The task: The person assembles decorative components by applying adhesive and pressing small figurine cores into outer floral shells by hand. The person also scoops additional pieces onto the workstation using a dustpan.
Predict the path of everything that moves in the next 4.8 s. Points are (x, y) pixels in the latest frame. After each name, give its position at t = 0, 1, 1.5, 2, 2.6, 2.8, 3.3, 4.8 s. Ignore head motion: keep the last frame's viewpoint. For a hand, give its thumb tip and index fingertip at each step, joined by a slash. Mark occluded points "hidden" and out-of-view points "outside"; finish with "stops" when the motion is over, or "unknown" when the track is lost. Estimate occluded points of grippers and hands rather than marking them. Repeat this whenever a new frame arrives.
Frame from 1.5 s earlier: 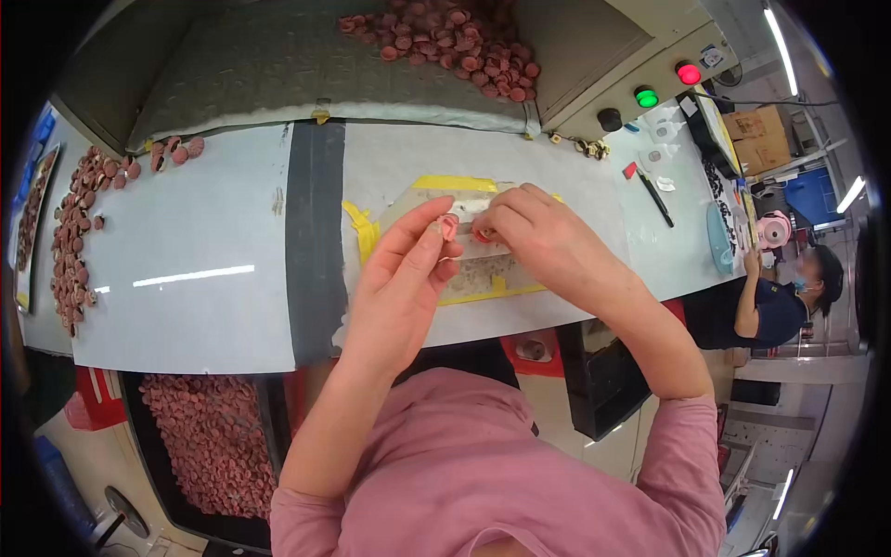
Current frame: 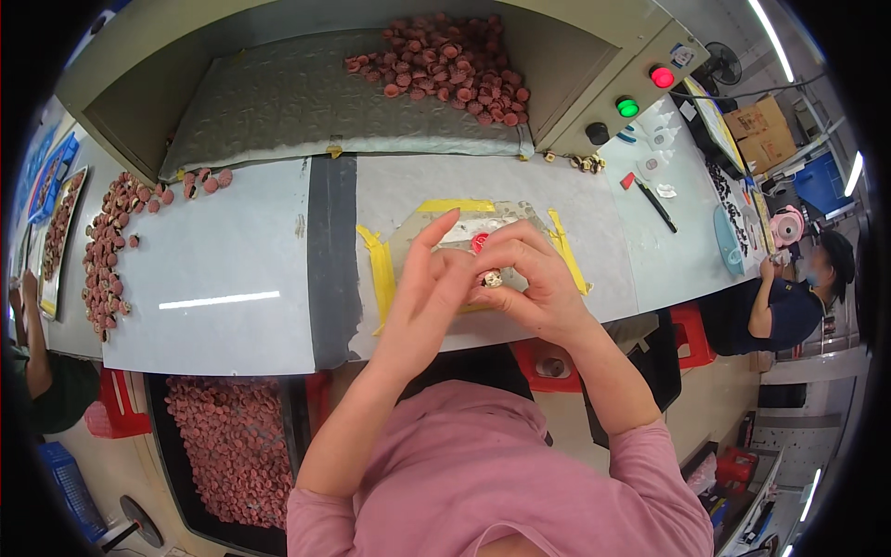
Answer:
small white glue bottle: (660, 136) (660, 136) (660, 136) (660, 136) (660, 136) (660, 136) (660, 136) (538, 250)
small cream and brown figurine core: (491, 280) (529, 345) hidden hidden hidden hidden hidden hidden
left hand: (467, 265)/(453, 219) (530, 335)/(532, 310) (415, 303)/(401, 268) (179, 206)/(162, 182) (395, 145)/(393, 115) (373, 116)/(361, 90) (375, 125)/(368, 105) (393, 141)/(395, 130)
right hand: (479, 298)/(479, 271) (536, 359)/(532, 341) (504, 342)/(496, 312) (588, 289)/(581, 294) (706, 245)/(722, 228) (725, 235)/(719, 224) (679, 189)/(693, 180) (540, 269)/(547, 236)

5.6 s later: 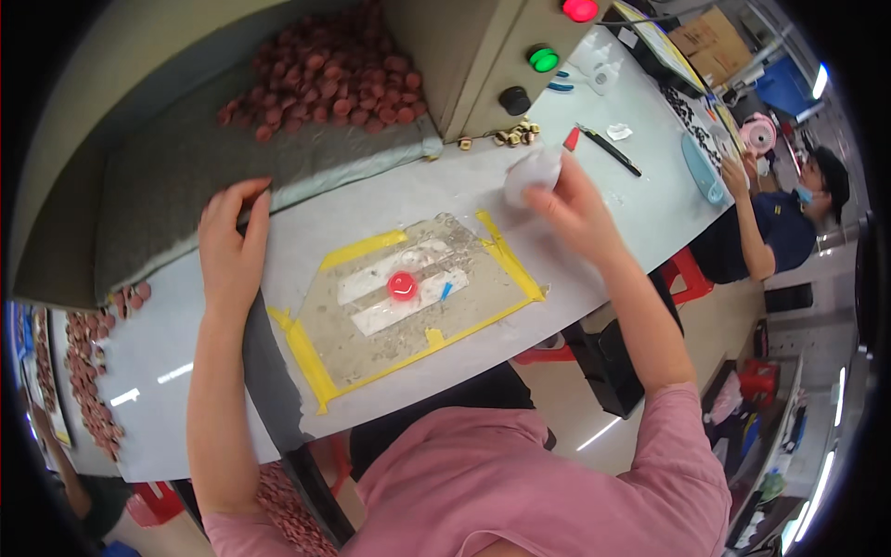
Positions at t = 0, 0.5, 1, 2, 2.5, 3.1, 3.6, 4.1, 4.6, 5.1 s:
small white glue bottle: (533, 177) (569, 84) (569, 97) stops
pink floral shell: hidden hidden hidden hidden hidden (272, 321) (343, 332) (339, 330) (324, 352) (323, 351)
small cream and brown figurine core: hidden hidden hidden (542, 146) (555, 209) (544, 227) (546, 230) (540, 239) (538, 249) (407, 286)
left hand: (265, 200)/(266, 186) (261, 188)/(261, 174) (264, 187)/(263, 174) (307, 121)/(303, 104) (309, 133)/(302, 118) (268, 347)/(273, 305) (333, 345)/(331, 303) (322, 350)/(325, 310) (327, 350)/(336, 307) (346, 345)/(348, 304)
right hand: (531, 193)/(530, 172) (558, 93)/(577, 88) (537, 110)/(527, 96) (543, 161)/(548, 147) (553, 223)/(551, 210) (558, 234)/(551, 222) (550, 240)/(543, 221) (551, 244)/(546, 232) (556, 253)/(548, 236) (435, 286)/(419, 272)

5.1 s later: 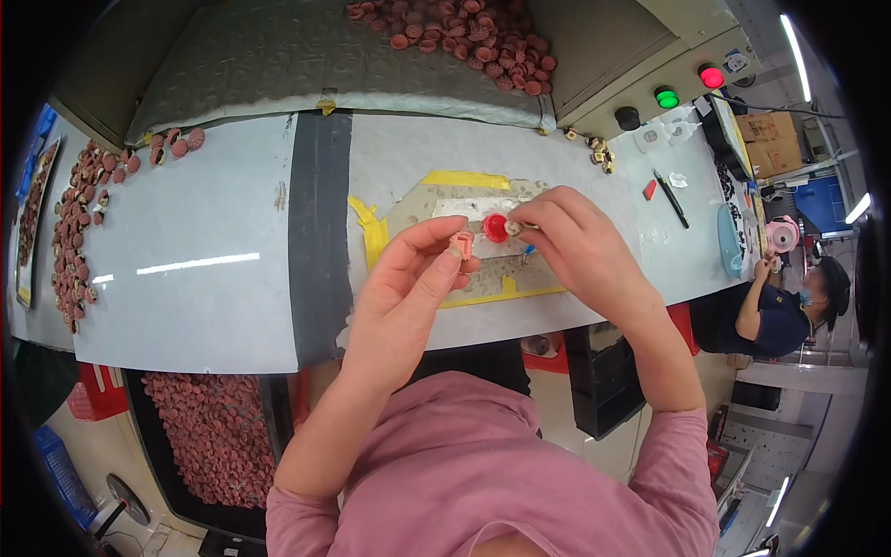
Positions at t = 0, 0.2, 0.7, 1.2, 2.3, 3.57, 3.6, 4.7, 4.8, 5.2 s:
pink floral shell: (461, 245) (464, 247) (478, 249) (483, 262) (492, 285) (142, 186) stops
small cream and brown figurine core: (512, 227) (501, 229) (515, 225) (496, 266) (512, 288) hidden hidden hidden hidden hidden
small cream and brown figurine core: hidden hidden hidden hidden hidden (608, 218) (604, 218) (527, 230) (507, 228) (503, 225)
left hand: (453, 257)/(461, 219) (457, 258)/(465, 224) (473, 256)/(479, 229) (474, 273)/(485, 243) (504, 276)/(507, 248) (511, 81)/(507, 65) (514, 79)/(508, 64) (442, 250)/(458, 224) (440, 248)/(455, 223) (443, 255)/(455, 228)
right hand: (536, 236)/(531, 218) (530, 242)/(520, 222) (532, 237)/(526, 219) (500, 282)/(510, 259) (533, 303)/(518, 274) (611, 229)/(608, 215) (606, 230)/(601, 216) (547, 235)/(547, 218) (523, 240)/(523, 221) (521, 240)/(517, 219)

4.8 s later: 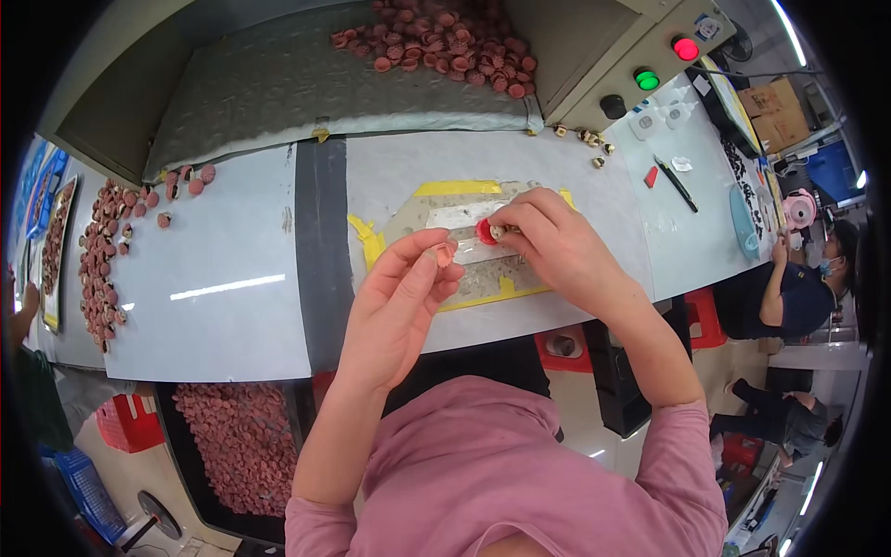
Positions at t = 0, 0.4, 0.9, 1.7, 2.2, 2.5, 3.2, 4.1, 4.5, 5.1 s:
pink floral shell: (444, 255) (445, 259) (449, 258) (487, 287) (495, 282) (500, 279) (502, 290) hidden hidden hidden
small cream and brown figurine core: (496, 231) (493, 229) (502, 221) (493, 284) (500, 288) (493, 278) (500, 293) hidden hidden hidden
left hand: (426, 256)/(442, 232) (429, 262)/(441, 236) (433, 264)/(447, 240) (465, 280)/(455, 229) (509, 292)/(489, 225) (485, 267)/(492, 234) (491, 282)/(490, 242) (206, 213)/(199, 201) (389, 115)/(391, 91) (483, 92)/(486, 72)
right hand: (513, 242)/(511, 223) (512, 241)/(505, 222) (519, 227)/(509, 212) (479, 300)/(487, 263) (503, 301)/(504, 280) (515, 289)/(504, 261) (524, 286)/(504, 276) (617, 171)/(614, 157) (606, 225)/(604, 216) (608, 222)/(602, 214)

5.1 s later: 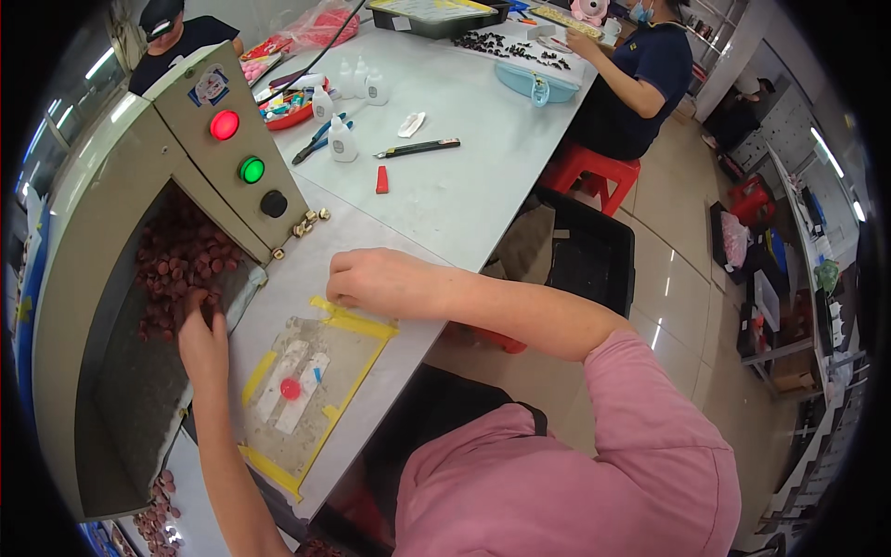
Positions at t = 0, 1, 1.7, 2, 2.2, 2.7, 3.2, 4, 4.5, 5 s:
pink floral shell: hidden (264, 447) (265, 445) (263, 451) (270, 453) (283, 451) (297, 449) (302, 450) hidden hidden
small cream and brown figurine core: hidden (253, 434) (230, 459) (229, 484) (233, 487) (241, 486) (249, 485) hidden hidden hidden
left hand: (216, 309)/(205, 293) (259, 458)/(252, 430) (259, 458)/(257, 433) (270, 461)/(261, 441) (270, 457)/(258, 435) (281, 453)/(254, 417) (280, 454)/(278, 418) (291, 451)/(279, 420) (181, 505)/(173, 503) (216, 349)/(203, 333)
right hand: (352, 300)/(344, 298) (303, 397)/(284, 396) (277, 416)/(263, 413) (279, 449)/(261, 445) (282, 455)/(260, 443) (304, 467)/(281, 456) (308, 449)/(287, 442) (305, 442)/(293, 447) (305, 266)/(294, 259) (317, 301)/(300, 290)

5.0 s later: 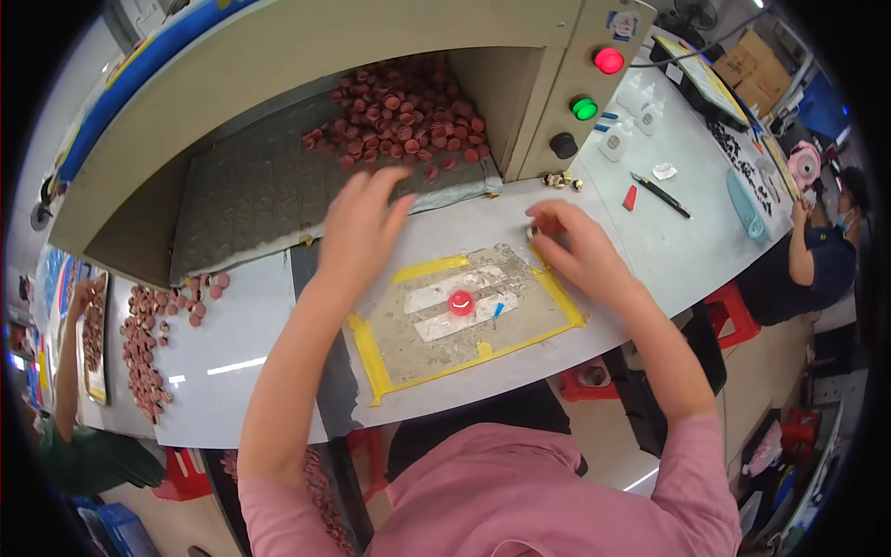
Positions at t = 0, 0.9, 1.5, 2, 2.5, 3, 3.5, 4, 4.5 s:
pink floral shell: hidden (410, 327) (402, 334) (410, 335) (437, 347) (453, 358) (468, 369) (484, 380) (372, 349)
small cream and brown figurine core: (533, 231) (454, 308) (458, 307) (417, 333) (442, 345) (485, 373) (483, 376) (481, 379) hidden
left hand: (411, 206)/(407, 182) (407, 335)/(415, 308) (386, 340)/(399, 314) (400, 344)/(406, 318) (425, 358)/(412, 316) (488, 378)/(468, 320) (485, 389)/(474, 332) (472, 372)/(466, 329) (374, 358)/(369, 337)
right hand: (544, 243)/(537, 222) (479, 304)/(464, 295) (475, 312)/(468, 301) (435, 338)/(422, 322) (442, 361)/(428, 324) (485, 397)/(488, 382) (489, 411)/(494, 392) (503, 401)/(495, 384) (531, 383)/(524, 368)

